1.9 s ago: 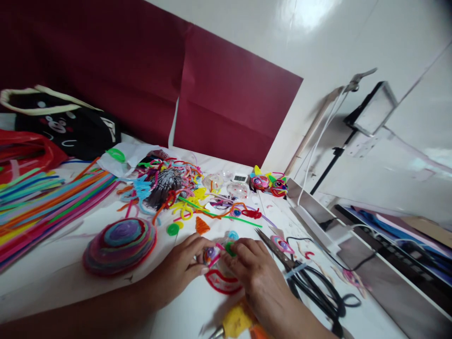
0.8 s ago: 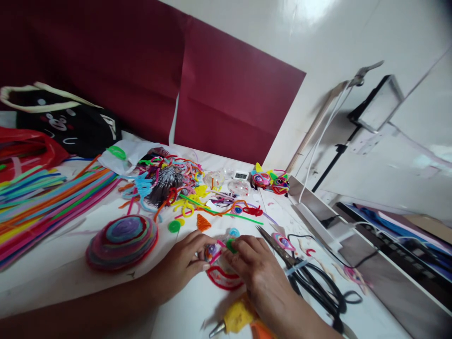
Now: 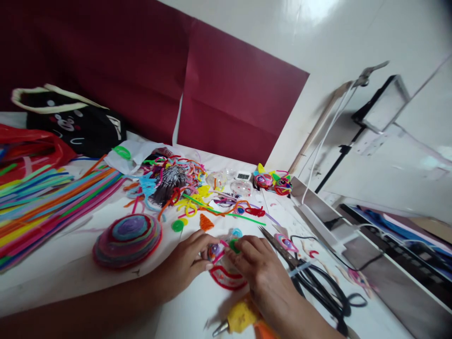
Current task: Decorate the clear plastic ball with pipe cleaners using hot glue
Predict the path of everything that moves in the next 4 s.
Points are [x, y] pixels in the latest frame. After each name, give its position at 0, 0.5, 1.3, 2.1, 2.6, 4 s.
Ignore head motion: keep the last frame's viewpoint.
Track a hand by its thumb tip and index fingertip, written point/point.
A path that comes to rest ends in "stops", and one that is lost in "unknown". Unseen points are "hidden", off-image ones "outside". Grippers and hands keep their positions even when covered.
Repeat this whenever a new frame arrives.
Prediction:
right hand: [228, 267]/[222, 255] [229, 267]/[221, 253] [235, 267]/[227, 253] [244, 262]/[228, 250] [250, 247]/[243, 232] [239, 270]/[240, 232]

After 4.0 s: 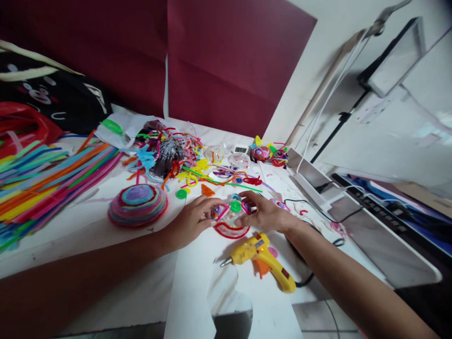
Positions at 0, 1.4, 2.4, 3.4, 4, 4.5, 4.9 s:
yellow hot glue gun: [260, 250] [259, 250] [295, 218] [272, 221] [269, 224] [267, 225] [267, 228]
left hand: [213, 220]/[224, 206] [214, 218]/[232, 204] [214, 217]/[230, 205] [215, 218]/[234, 201] stops
right hand: [237, 224]/[238, 197] [274, 272]/[272, 265] [287, 239]/[287, 237] [269, 239]/[269, 236] [265, 237]/[266, 229] [265, 236]/[265, 225] [265, 241]/[264, 228]

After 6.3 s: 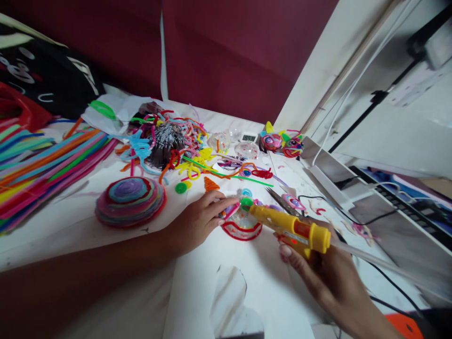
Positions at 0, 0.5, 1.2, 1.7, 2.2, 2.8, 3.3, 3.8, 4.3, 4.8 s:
yellow hot glue gun: [297, 229] [289, 247] [270, 257] stops
left hand: [219, 217]/[241, 200] [221, 216]/[243, 200] [220, 216]/[241, 201] [221, 216]/[242, 201] [221, 215]/[241, 202] [223, 215]/[239, 207] stops
right hand: [286, 250]/[287, 240] [289, 268]/[289, 261] [294, 249]/[280, 233] [259, 218]/[242, 208] [249, 210]/[246, 211] [246, 209]/[251, 217] [245, 208]/[250, 215] [248, 212]/[244, 213] [251, 216]/[243, 213] [251, 215]/[242, 211]

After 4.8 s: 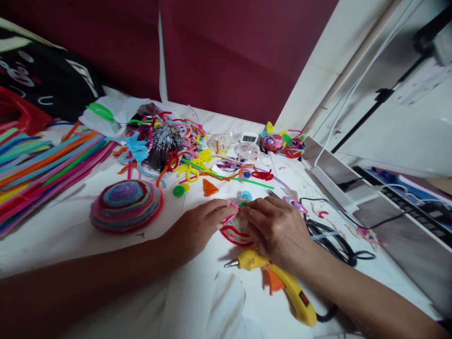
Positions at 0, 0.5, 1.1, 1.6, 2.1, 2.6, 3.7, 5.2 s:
right hand: [250, 219]/[241, 215] [252, 220]/[241, 216] [255, 224]/[241, 217] [251, 225]/[240, 219] [249, 225]/[240, 217] [248, 226]/[242, 220] [246, 228]/[241, 221] [250, 224]/[243, 219]

